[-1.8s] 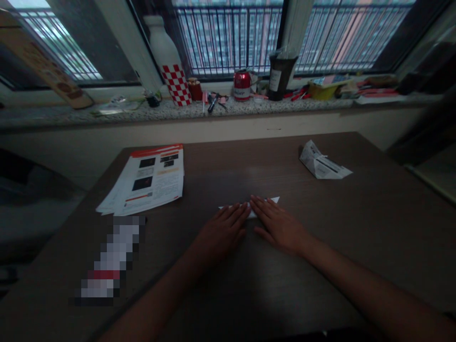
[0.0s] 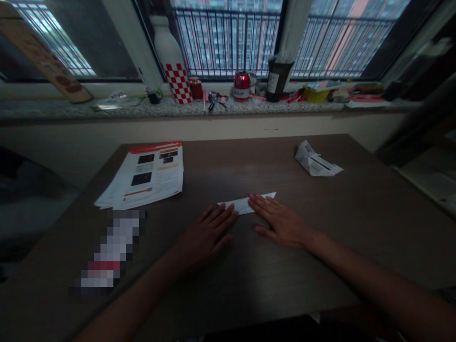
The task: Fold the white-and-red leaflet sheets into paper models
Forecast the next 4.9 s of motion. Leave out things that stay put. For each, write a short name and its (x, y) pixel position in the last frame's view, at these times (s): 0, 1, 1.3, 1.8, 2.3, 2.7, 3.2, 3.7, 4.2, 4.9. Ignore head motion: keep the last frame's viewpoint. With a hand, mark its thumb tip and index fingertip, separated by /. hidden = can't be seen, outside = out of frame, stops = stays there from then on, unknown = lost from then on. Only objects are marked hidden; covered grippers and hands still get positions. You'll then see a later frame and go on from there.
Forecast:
white-and-red folded paper boat: (244, 205) (249, 205) (248, 205) (247, 205) (251, 202) (250, 202) (252, 203) (252, 204) (254, 200) (249, 193)
left hand: (233, 238)/(240, 214) (230, 228)/(239, 214) (229, 229)/(238, 213) (237, 218)/(244, 206) (247, 226)/(254, 208) (245, 226)/(255, 211) (247, 219)/(254, 207) (246, 214)/(251, 207) (245, 209)/(249, 204) (243, 205)/(244, 204)
right hand: (256, 231)/(248, 202) (267, 213)/(261, 192) (266, 209)/(259, 191) (262, 211)/(256, 203) (262, 218)/(253, 201) (262, 229)/(253, 202) (262, 224)/(253, 201) (262, 212)/(252, 202) (268, 207)/(267, 208) (255, 201)/(255, 201)

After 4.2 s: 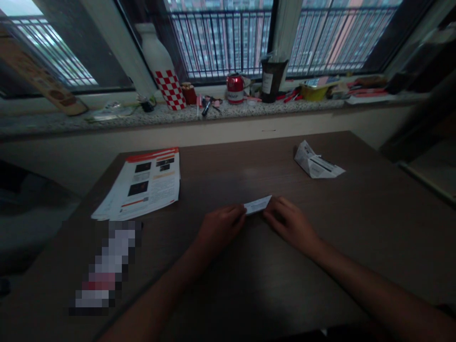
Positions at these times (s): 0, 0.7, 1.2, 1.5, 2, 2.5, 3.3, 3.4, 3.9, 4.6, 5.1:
right hand: (267, 215)/(265, 215) (253, 209)/(253, 208) (248, 214)/(249, 199) (248, 218)/(251, 200) (249, 222)/(252, 200) (250, 220)/(253, 200) (247, 222)/(252, 201) (247, 222)/(252, 203) (247, 224)/(249, 207) (246, 224)/(247, 208) (245, 225)/(243, 208)

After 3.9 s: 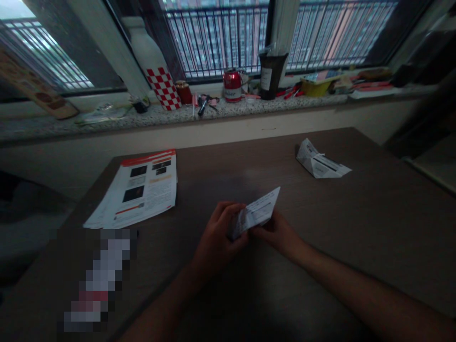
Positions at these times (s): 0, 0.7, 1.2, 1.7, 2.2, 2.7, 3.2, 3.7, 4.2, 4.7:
white-and-red folded paper boat: (255, 212) (256, 213) (255, 212) (254, 210) (256, 213) (256, 212) (253, 215) (253, 230) stops
left hand: (244, 231)/(246, 209) (240, 228)/(244, 212) (239, 226)/(243, 217) (239, 225)/(241, 214) (241, 228)/(243, 220) (238, 227)/(240, 218) (237, 230)/(237, 203) (238, 239)/(246, 234) (240, 242)/(252, 241) (236, 241)/(249, 243)
right hand: (248, 230)/(250, 211) (247, 232)/(248, 213) (246, 233)/(243, 213) (247, 234)/(245, 212) (248, 238)/(245, 220) (249, 240)/(242, 219) (253, 237)/(247, 221) (262, 242)/(250, 239) (263, 240)/(251, 240) (265, 240)/(252, 239)

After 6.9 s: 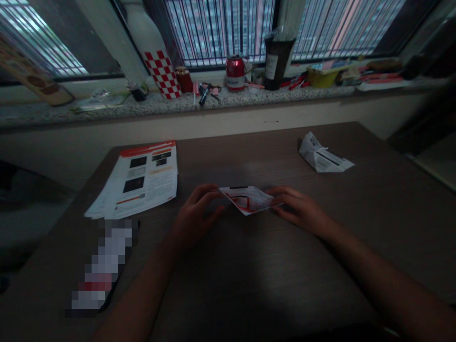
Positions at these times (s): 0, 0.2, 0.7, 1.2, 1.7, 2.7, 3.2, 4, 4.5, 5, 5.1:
white-and-red folded paper boat: (247, 199) (248, 205) (252, 202) (251, 203) (251, 204) (252, 201) (251, 198) (249, 188) (252, 195) (254, 198) (254, 198)
white paper boat with black stripe: (322, 157) (322, 157) (322, 157) (322, 157) (322, 157) (322, 157) (310, 159) (262, 203) (264, 208) stops
left hand: (220, 207)/(224, 197) (220, 207)/(224, 201) (222, 211)/(225, 209) (223, 211)/(224, 210) (223, 212)/(223, 212) (224, 210)/(225, 210) (222, 206)/(222, 206) (214, 202)/(211, 201) (218, 204)/(217, 203) (222, 205)/(222, 204) (221, 205)/(222, 203)
right hand: (276, 210)/(272, 208) (276, 212)/(272, 211) (277, 206)/(273, 198) (279, 203)/(274, 202) (278, 204)/(272, 199) (329, 165)/(348, 153) (317, 171)/(325, 164) (277, 203)/(274, 181) (273, 206)/(273, 175) (274, 210)/(287, 171) (275, 211)/(286, 172)

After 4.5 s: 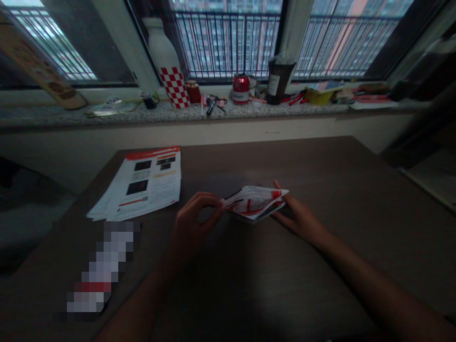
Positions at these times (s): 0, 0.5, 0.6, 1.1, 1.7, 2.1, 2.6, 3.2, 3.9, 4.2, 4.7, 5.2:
white paper boat with black stripe: (265, 214) (268, 214) (267, 214) (259, 219) (256, 219) (255, 220) (249, 220) (249, 219) (251, 218) stops
left hand: (222, 208)/(220, 207) (225, 209)/(225, 209) (224, 210)/(225, 208) (224, 208)/(223, 208) (226, 208)/(229, 201) (228, 208)/(228, 202) (227, 205)/(229, 203) (235, 228)/(238, 201) (236, 228)/(237, 203) (235, 228)/(239, 201) (237, 234)/(240, 201) (237, 230)/(240, 202)
right hand: (273, 213)/(274, 183) (274, 217)/(287, 179) (275, 218)/(286, 180) (278, 215)/(274, 192) (276, 215)/(271, 192) (276, 214)/(271, 194) (266, 223)/(259, 194) (263, 226)/(256, 197) (262, 226)/(256, 199) (263, 228)/(255, 196) (264, 232)/(256, 199) (264, 230)/(258, 199)

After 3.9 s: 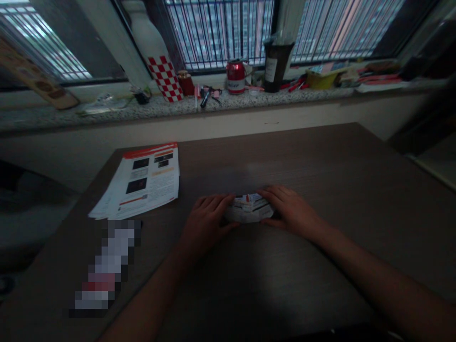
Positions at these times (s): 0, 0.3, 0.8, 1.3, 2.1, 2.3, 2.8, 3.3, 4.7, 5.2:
white-and-red folded paper boat: (248, 199) (247, 198) (248, 200) (249, 200) (250, 197) (250, 197) (250, 197) (251, 196) (250, 196) (287, 162)
white paper boat with black stripe: (250, 213) (250, 212) (251, 215) (252, 214) (252, 212) (252, 212) (251, 212) (252, 210) (255, 207) (287, 172)
right hand: (263, 220)/(256, 193) (263, 222)/(254, 190) (264, 226)/(256, 192) (264, 223)/(257, 193) (265, 221)/(258, 192) (265, 219)/(258, 192) (264, 220)/(258, 193) (265, 218)/(257, 190) (272, 206)/(271, 192) (301, 175)/(307, 167)

